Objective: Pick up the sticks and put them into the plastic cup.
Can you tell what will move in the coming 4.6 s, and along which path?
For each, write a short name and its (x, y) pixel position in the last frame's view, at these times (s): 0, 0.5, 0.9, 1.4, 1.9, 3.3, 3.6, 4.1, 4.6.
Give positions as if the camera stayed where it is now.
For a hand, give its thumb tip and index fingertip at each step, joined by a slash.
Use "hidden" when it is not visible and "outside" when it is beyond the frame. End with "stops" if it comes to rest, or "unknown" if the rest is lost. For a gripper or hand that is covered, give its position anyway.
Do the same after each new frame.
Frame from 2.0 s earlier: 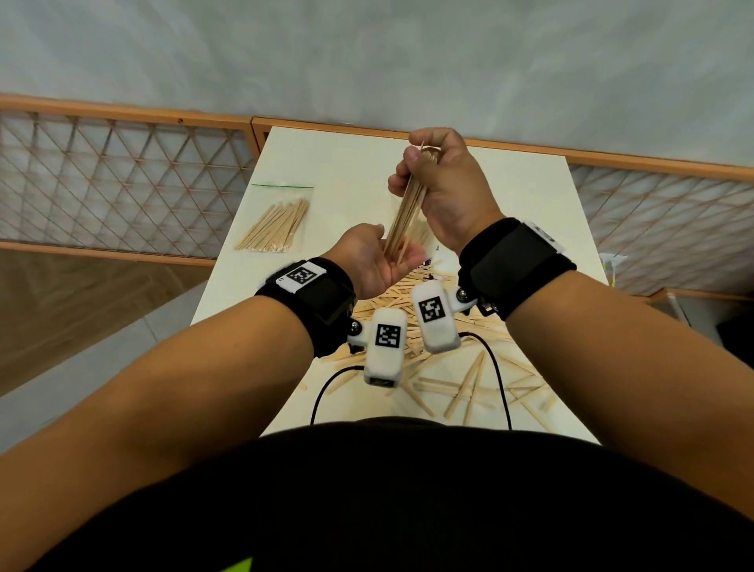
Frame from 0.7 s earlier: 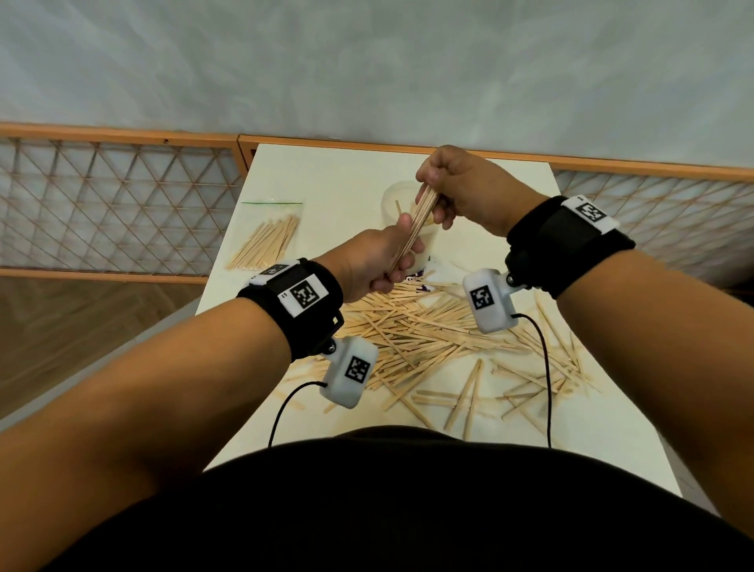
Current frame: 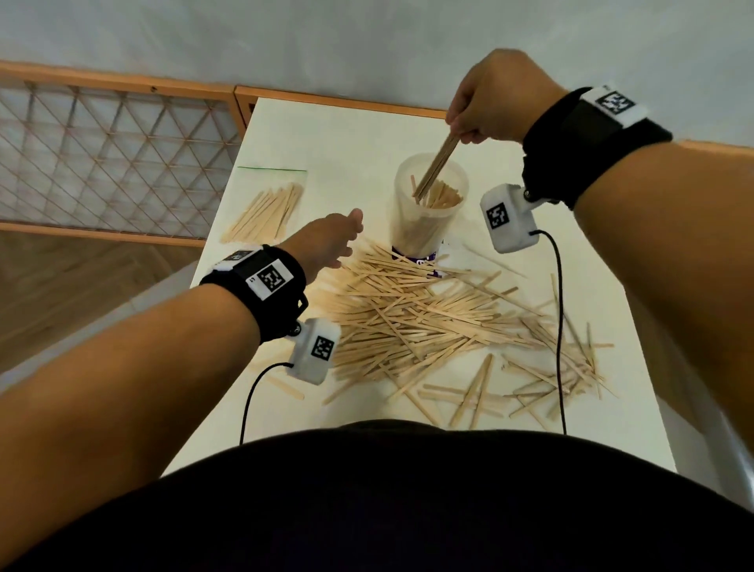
bunch of wooden sticks: hidden hidden hidden hidden hidden (433, 221) (440, 212) (445, 188) (426, 222)
left hand: (358, 209)/(365, 227) (335, 247)/(330, 258) (368, 270)/(358, 260) (378, 265)/(379, 244) (387, 294)/(378, 274) (423, 233)/(440, 245) (424, 231)/(429, 252) (387, 235)/(428, 262) (406, 232)/(431, 254)
right hand: (455, 122)/(453, 121) (413, 185)/(414, 196) (483, 186)/(475, 193) (490, 285)/(501, 262) (441, 312)/(450, 272) (412, 203)/(399, 227) (432, 198)/(412, 206) (433, 153)/(434, 159) (441, 150)/(443, 166)

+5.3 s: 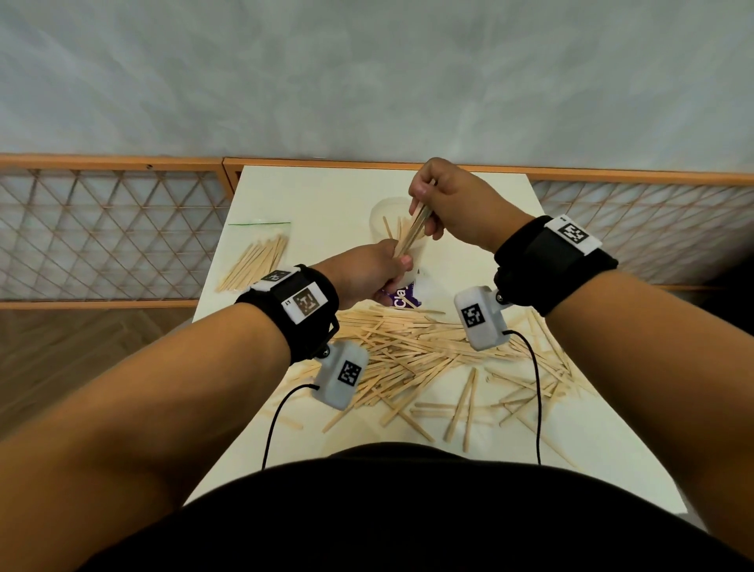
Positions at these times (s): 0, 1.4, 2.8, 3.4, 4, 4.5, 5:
bunch of wooden sticks: hidden hidden hidden hidden hidden (435, 288) (488, 214)
pile of loose wooden sticks: (406, 351) (406, 351) (406, 350) (395, 349) (404, 355) (436, 355) (436, 355)
left hand: (411, 256)/(407, 267) (320, 269)/(319, 282) (357, 395)/(350, 344) (339, 354)/(343, 347) (328, 354)/(332, 349) (424, 296)/(438, 317) (413, 254)/(449, 291)
right hand: (419, 183)/(414, 194) (380, 226)/(385, 232) (439, 384)/(487, 378) (448, 355)/(443, 336) (467, 336)/(454, 328) (423, 274)/(420, 288) (475, 201)/(473, 206)

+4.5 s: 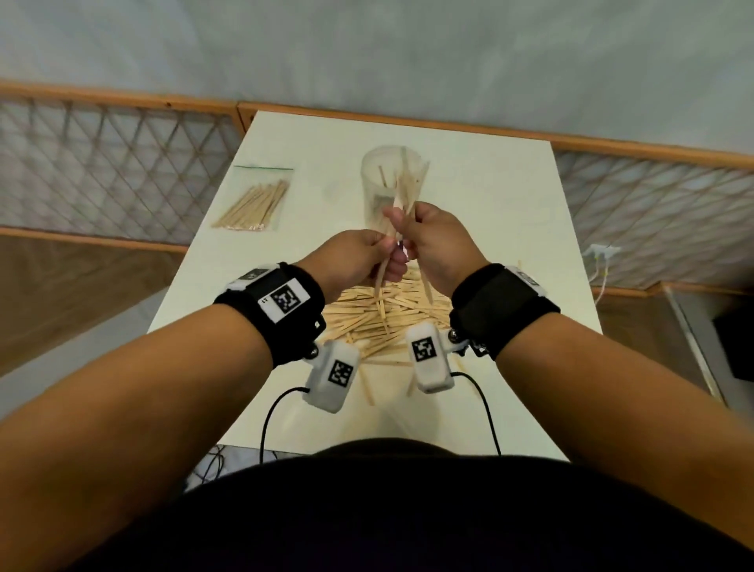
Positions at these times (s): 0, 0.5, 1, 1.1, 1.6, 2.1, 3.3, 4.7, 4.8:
bunch of wooden sticks: (403, 226) (454, 141) (418, 200) (415, 203) (398, 162) (384, 145) hidden hidden hidden
bunch of wooden sticks: hidden hidden hidden hidden hidden hidden hidden (438, 263) (434, 246)
pile of loose wooden sticks: (386, 316) (386, 316) (386, 316) (386, 316) (386, 316) (386, 316) (351, 291) (371, 284) (371, 284)
left hand: (391, 234)/(402, 257) (383, 188)/(419, 233) (394, 210)/(429, 230) (399, 201)/(432, 230) (390, 185)/(393, 205) (323, 163)/(325, 184) (313, 344)/(310, 276) (301, 260)/(295, 270) (309, 247)/(307, 261)
right hand: (390, 209)/(388, 225) (442, 127)/(436, 129) (428, 125)/(415, 135) (421, 137)/(416, 145) (413, 133)/(408, 127) (403, 102)/(396, 110) (412, 334)/(421, 277) (438, 267)/(445, 285) (429, 249)/(434, 273)

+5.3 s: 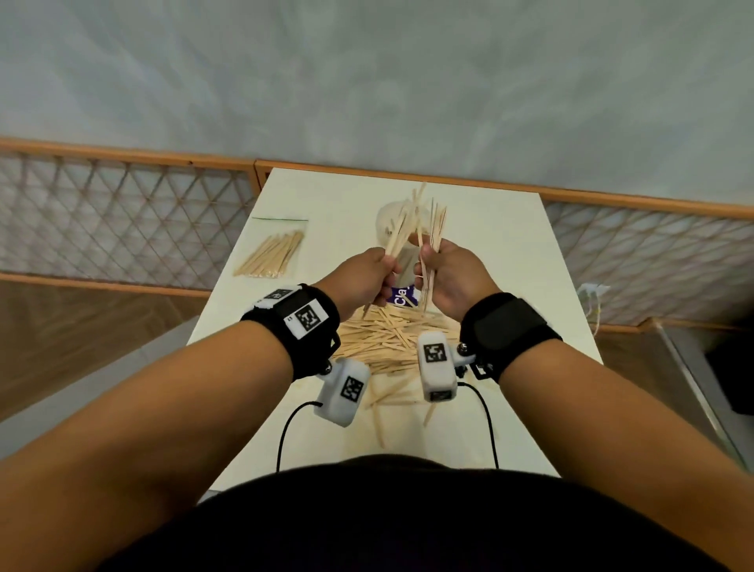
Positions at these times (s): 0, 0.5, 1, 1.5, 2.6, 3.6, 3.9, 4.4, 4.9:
bunch of wooden sticks: (422, 242) (422, 222) (411, 217) (408, 232) (407, 211) hidden hidden hidden hidden
left hand: (389, 256)/(399, 271) (405, 249)/(407, 262) (385, 240)/(421, 250) (392, 226)/(421, 249) (396, 225)/(399, 242) (315, 269)/(317, 277) (297, 310)/(292, 299) (258, 386)/(236, 349) (346, 389)/(317, 346)
right hand: (423, 249)/(409, 246) (418, 223)/(405, 214) (407, 181)/(408, 166) (413, 169)/(404, 176) (416, 188)/(415, 186) (410, 194)/(405, 203) (420, 253)/(416, 257) (432, 399)/(438, 339) (402, 393)/(419, 344)

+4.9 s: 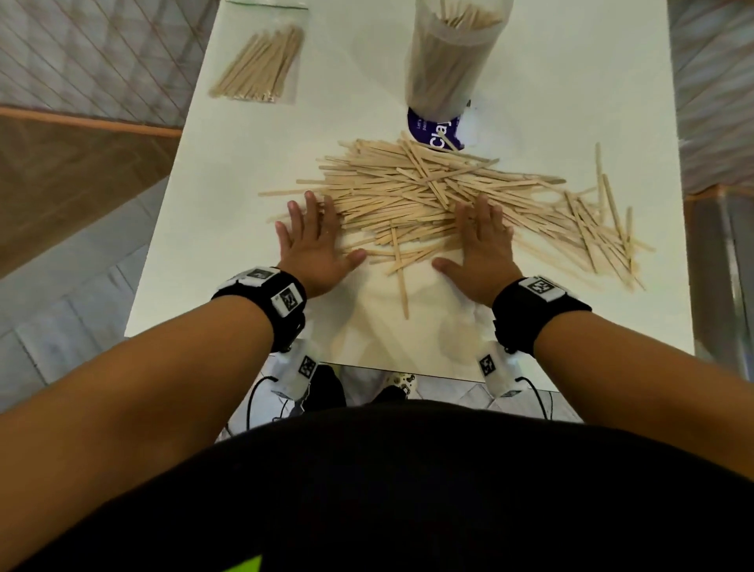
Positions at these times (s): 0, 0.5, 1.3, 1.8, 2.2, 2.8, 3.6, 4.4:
bunch of wooden sticks: hidden hidden hidden (453, 51) outside outside outside outside
pile of loose wooden sticks: (418, 195) (420, 191) (415, 190) (418, 168) stops
left hand: (367, 252)/(329, 198) (376, 227)/(364, 188) (321, 183)/(325, 184) (399, 85)/(407, 115) (456, 7)/(474, 61) (430, 30)/(471, 51) (479, 6)/(479, 40) outside/(437, 8)
right hand: (433, 259)/(459, 200) (470, 231)/(471, 190) (492, 206)/(490, 215) (468, 62)/(442, 69) outside outside outside outside

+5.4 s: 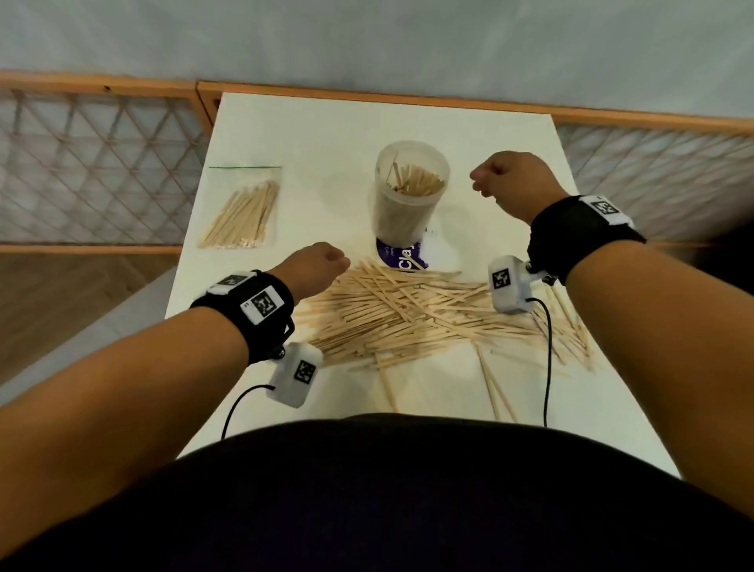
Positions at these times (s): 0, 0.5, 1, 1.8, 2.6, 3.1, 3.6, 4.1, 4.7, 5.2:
bunch of wooden sticks: hidden hidden hidden (501, 320) (513, 308) (480, 286) (468, 298) (431, 276) (420, 108) (395, 182)
pile of loose wooden sticks: (401, 310) (430, 315) (432, 314) (425, 313) (395, 318) stops
left hand: (349, 258)/(341, 256) (358, 325)/(331, 278) (360, 330)/(346, 300) (345, 336)/(332, 324) (329, 346)/(327, 340) (307, 355)/(306, 355) (303, 352)/(306, 335) (316, 285)/(319, 299) (336, 185)/(372, 230) (364, 211)/(400, 226)
right hand: (481, 172)/(474, 181) (554, 315)/(588, 305) (520, 322)/(524, 300) (510, 343)/(523, 330) (507, 319)/(520, 332) (468, 303)/(474, 316) (456, 314)/(462, 328) (405, 231)/(408, 259) (408, 49)/(394, 81) (418, 59)/(386, 106)

